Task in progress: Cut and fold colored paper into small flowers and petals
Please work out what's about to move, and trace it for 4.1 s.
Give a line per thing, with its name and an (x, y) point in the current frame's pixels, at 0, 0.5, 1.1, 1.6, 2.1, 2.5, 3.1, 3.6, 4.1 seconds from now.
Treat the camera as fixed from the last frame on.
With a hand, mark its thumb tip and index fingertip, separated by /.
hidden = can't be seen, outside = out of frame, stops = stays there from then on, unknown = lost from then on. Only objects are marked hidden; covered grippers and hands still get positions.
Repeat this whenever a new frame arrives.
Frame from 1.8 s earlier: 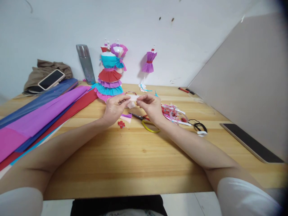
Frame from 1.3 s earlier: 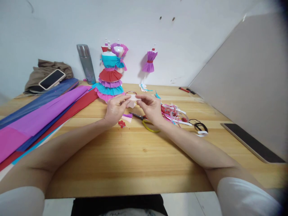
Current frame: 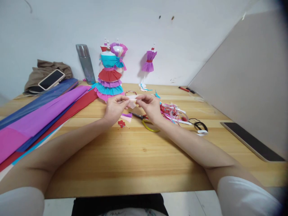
left hand: (130, 100)/(128, 100) (132, 100)/(129, 100) (131, 101)/(129, 101) (132, 101)/(129, 101) (131, 101)/(131, 98) (131, 101)/(132, 97) (132, 99)/(131, 98) (138, 108)/(135, 97) (137, 105)/(133, 102)

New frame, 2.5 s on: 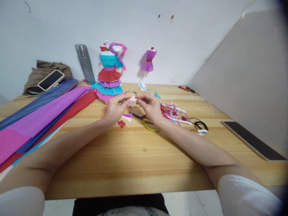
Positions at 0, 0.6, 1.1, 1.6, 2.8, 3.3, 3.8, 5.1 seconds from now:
left hand: (131, 100)/(132, 97) (132, 99)/(131, 98) (138, 108)/(134, 97) (137, 105)/(133, 101) (137, 102)/(132, 102) (133, 98)/(130, 101) (135, 100)/(130, 101) (137, 101)/(131, 95)

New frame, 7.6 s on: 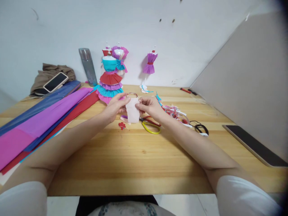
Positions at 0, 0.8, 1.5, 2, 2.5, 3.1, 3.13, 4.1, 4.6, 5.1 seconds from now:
pale pink paper piece: (133, 110) (133, 110) (135, 109) (135, 110) (136, 109) (136, 109) (135, 109) (135, 105) (128, 96) (129, 98)
left hand: (132, 97)/(129, 95) (132, 102)/(130, 103) (135, 102)/(130, 102) (136, 102)/(132, 104) (138, 108)/(136, 106) (139, 110)/(137, 107) (139, 109)/(137, 107) (136, 106)/(134, 106) (125, 92)/(124, 94) (128, 95)/(124, 97)
right hand: (133, 106)/(138, 107) (134, 107)/(132, 97) (134, 106)/(135, 107) (135, 104)/(137, 106) (135, 104)/(136, 105) (135, 102)/(138, 104) (135, 102)/(138, 104) (136, 100)/(137, 104) (132, 112)/(132, 115) (133, 116)/(134, 116)

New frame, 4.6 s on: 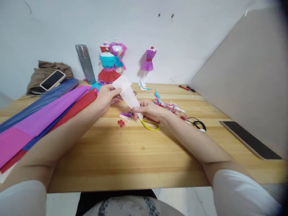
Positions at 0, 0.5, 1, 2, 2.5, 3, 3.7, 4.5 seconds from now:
pale pink paper piece: (127, 94) (128, 95) (128, 93) (130, 98) (128, 97) (129, 100) (131, 97) (131, 97)
scissors with yellow and red handles: (146, 121) (146, 121) (146, 121) (146, 120) (149, 115) (149, 110) (148, 99) (148, 98)
left hand: (123, 90)/(123, 91) (126, 92)/(123, 95) (126, 92)/(123, 93) (127, 95)/(125, 96) (126, 94)/(126, 94) (127, 95)/(126, 97) (128, 92)/(127, 96) (128, 93)/(127, 96)
right hand: (131, 109)/(131, 112) (132, 113)/(133, 113) (133, 110)/(136, 112) (152, 122)/(153, 119) (149, 118)/(146, 113) unknown

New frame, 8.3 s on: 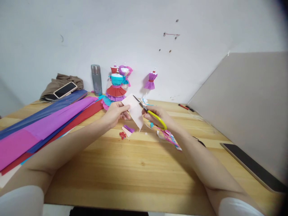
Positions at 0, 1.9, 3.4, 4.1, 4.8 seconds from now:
right hand: (141, 117)/(145, 117) (139, 115)/(145, 117) (144, 117)/(149, 119) (144, 116)/(150, 119) (144, 114)/(151, 118)

